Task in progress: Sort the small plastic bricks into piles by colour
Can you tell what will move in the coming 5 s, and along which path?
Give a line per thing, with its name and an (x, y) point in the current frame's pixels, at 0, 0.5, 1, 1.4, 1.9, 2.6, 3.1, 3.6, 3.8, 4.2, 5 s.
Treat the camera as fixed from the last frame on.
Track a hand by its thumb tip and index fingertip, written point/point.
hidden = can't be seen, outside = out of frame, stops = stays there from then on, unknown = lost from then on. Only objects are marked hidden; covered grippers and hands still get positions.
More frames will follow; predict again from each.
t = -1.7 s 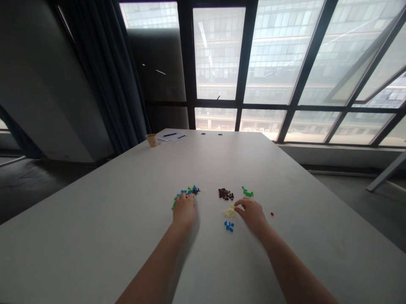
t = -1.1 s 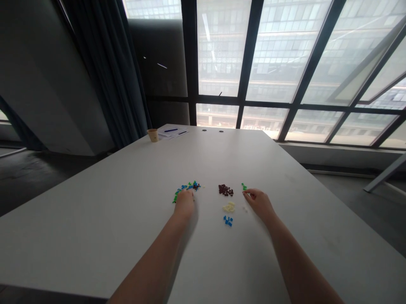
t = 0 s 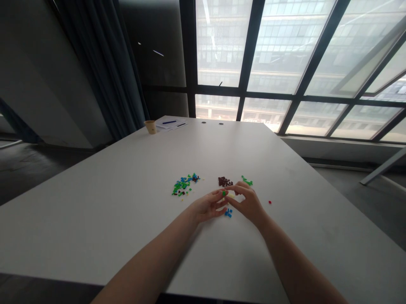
green brick: (224, 194) (231, 187) (254, 184) (253, 184) hidden hidden hidden hidden hidden hidden hidden
green brick: hidden hidden hidden hidden (218, 191) (223, 193) (224, 192) (223, 193) (225, 193) (259, 185) hidden
left hand: (223, 193)/(224, 190) (223, 191)/(223, 190) (195, 188)/(198, 188) (195, 187)/(200, 186) (219, 191)/(218, 186) (224, 192)/(223, 190) (224, 193)/(224, 191) (224, 193)/(223, 190) (224, 192)/(221, 189) (195, 188)/(199, 187) (208, 188)/(210, 184)
right hand: (227, 196)/(224, 190) (236, 189)/(234, 185) (255, 183)/(255, 181) (257, 181)/(255, 179) (232, 192)/(227, 189) (225, 196)/(222, 194) (226, 195)/(223, 192) (226, 195)/(223, 193) (228, 193)/(225, 191) (260, 184)/(260, 184) (247, 183)/(245, 183)

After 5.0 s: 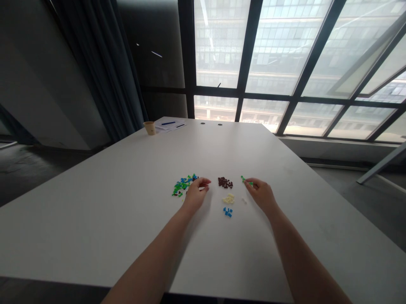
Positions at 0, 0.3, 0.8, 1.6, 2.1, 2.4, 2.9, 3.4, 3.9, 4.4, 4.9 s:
green brick: hidden (220, 191) (223, 194) (225, 194) (223, 193) (226, 193) (263, 181) hidden hidden hidden hidden
dark brown brick: hidden (187, 192) (187, 192) (187, 192) (187, 192) (187, 192) hidden hidden hidden (223, 190) (226, 191)
left hand: (208, 188)/(210, 184) (222, 191)/(217, 186) (223, 192)/(220, 188) (226, 193)/(227, 192) (224, 191)/(225, 191) (226, 192)/(227, 192) (198, 191)/(198, 187) (193, 190)/(196, 190) (191, 190)/(196, 187) (223, 191)/(220, 184) (224, 192)/(223, 185)
right hand: (246, 182)/(245, 183) (232, 192)/(227, 192) (227, 197)/(222, 191) (226, 196)/(225, 195) (227, 195)/(226, 189) (227, 196)/(223, 192) (263, 179)/(262, 179) (260, 181)/(259, 181) (260, 180)/(257, 177) (230, 193)/(226, 189) (229, 193)/(226, 191)

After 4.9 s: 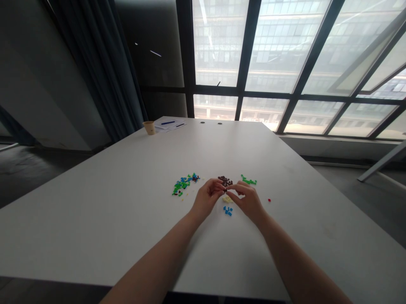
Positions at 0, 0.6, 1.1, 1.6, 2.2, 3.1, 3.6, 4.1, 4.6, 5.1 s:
dark brown brick: (225, 190) (233, 185) (227, 176) hidden hidden hidden hidden hidden hidden hidden
tiny yellow brick: (183, 199) (183, 199) hidden hidden hidden (223, 188) (255, 188) (260, 199) (258, 201) (258, 201)
left hand: (224, 191)/(222, 184) (209, 187)/(210, 182) (185, 194)/(188, 193) (187, 192)/(191, 195) (205, 187)/(206, 185) (224, 191)/(222, 188) (203, 187)/(205, 186) (196, 188)/(199, 191) (194, 191)/(199, 190) (196, 193)/(200, 194)
right hand: (228, 192)/(226, 190) (234, 187)/(233, 186) (230, 176)/(229, 176) (234, 170)/(234, 171) (244, 181)/(243, 182) (224, 192)/(222, 191) (255, 187)/(255, 188) (262, 199)/(262, 198) (260, 189)/(261, 189) (256, 183)/(257, 185)

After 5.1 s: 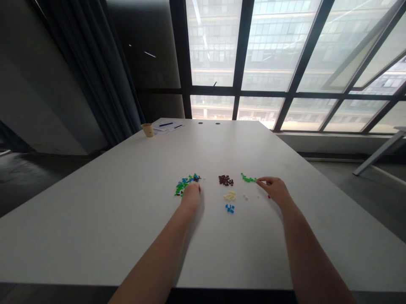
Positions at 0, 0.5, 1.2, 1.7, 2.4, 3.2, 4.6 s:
tiny white brick: hidden (223, 188) (225, 191) (226, 191) (226, 191) (239, 191) hidden
tiny yellow brick: (190, 195) (190, 195) (190, 195) (190, 195) (190, 195) hidden (225, 189)
left hand: (198, 192)/(202, 194) (224, 187)/(223, 187) (227, 189)/(228, 193) (226, 190)/(227, 193) (226, 189)/(227, 193) (191, 194)/(195, 194) (224, 190)/(220, 186)
right hand: (256, 181)/(257, 182) (228, 189)/(226, 185) (227, 191)/(225, 191) (227, 191)/(225, 191) (228, 191)/(225, 191) (241, 191)/(238, 191) (229, 191)/(224, 190)

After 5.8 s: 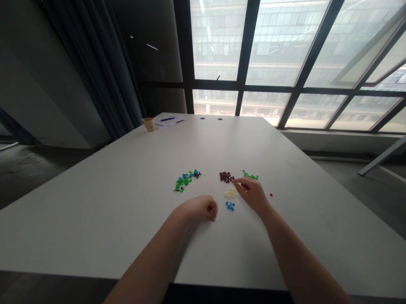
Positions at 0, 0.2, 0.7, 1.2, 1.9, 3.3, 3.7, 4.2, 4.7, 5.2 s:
tiny yellow brick: (227, 200) (228, 203) (227, 204) (226, 199) (261, 195) hidden hidden hidden hidden hidden
left hand: (215, 221)/(216, 220) (228, 206)/(225, 203) (227, 207)/(226, 197) (228, 201)/(226, 194) (190, 184)/(193, 181) (187, 183)/(192, 184) (185, 183)/(189, 181) (211, 187)/(221, 184) (214, 189)/(216, 192) (221, 191)/(229, 188)
right hand: (236, 183)/(232, 183) (236, 183)/(233, 183) (235, 185)/(232, 184) (228, 201)/(225, 201) (263, 194)/(262, 194) (260, 181)/(259, 181) (260, 181)/(259, 181) (256, 182)/(255, 182) (254, 182)/(253, 183) (252, 182)/(252, 183)

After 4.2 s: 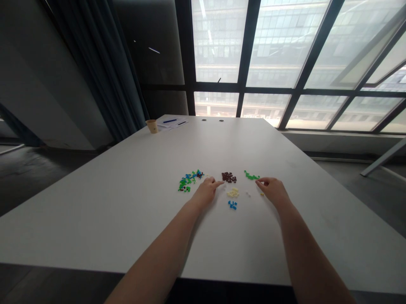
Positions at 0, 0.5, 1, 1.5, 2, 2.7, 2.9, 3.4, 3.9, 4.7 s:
blue brick: hidden (229, 190) (228, 190) (227, 189) (221, 182) (229, 187) (228, 186) (239, 188) (239, 207) (239, 207)
left hand: (215, 187)/(224, 184) (217, 189)/(219, 191) (224, 191)/(231, 188) (223, 192)/(229, 191) (220, 182)/(223, 182) (228, 187)/(232, 186) (227, 186)/(232, 185) (221, 181)/(222, 180) (225, 194)/(228, 192) (223, 192)/(223, 194)
right hand: (257, 181)/(257, 182) (256, 182)/(255, 183) (254, 182)/(253, 183) (254, 182)/(253, 183) (253, 182)/(252, 183) (247, 182)/(246, 184) (240, 184)/(235, 181) (239, 192)/(238, 191) (238, 197)/(247, 202) (240, 190)/(250, 199)

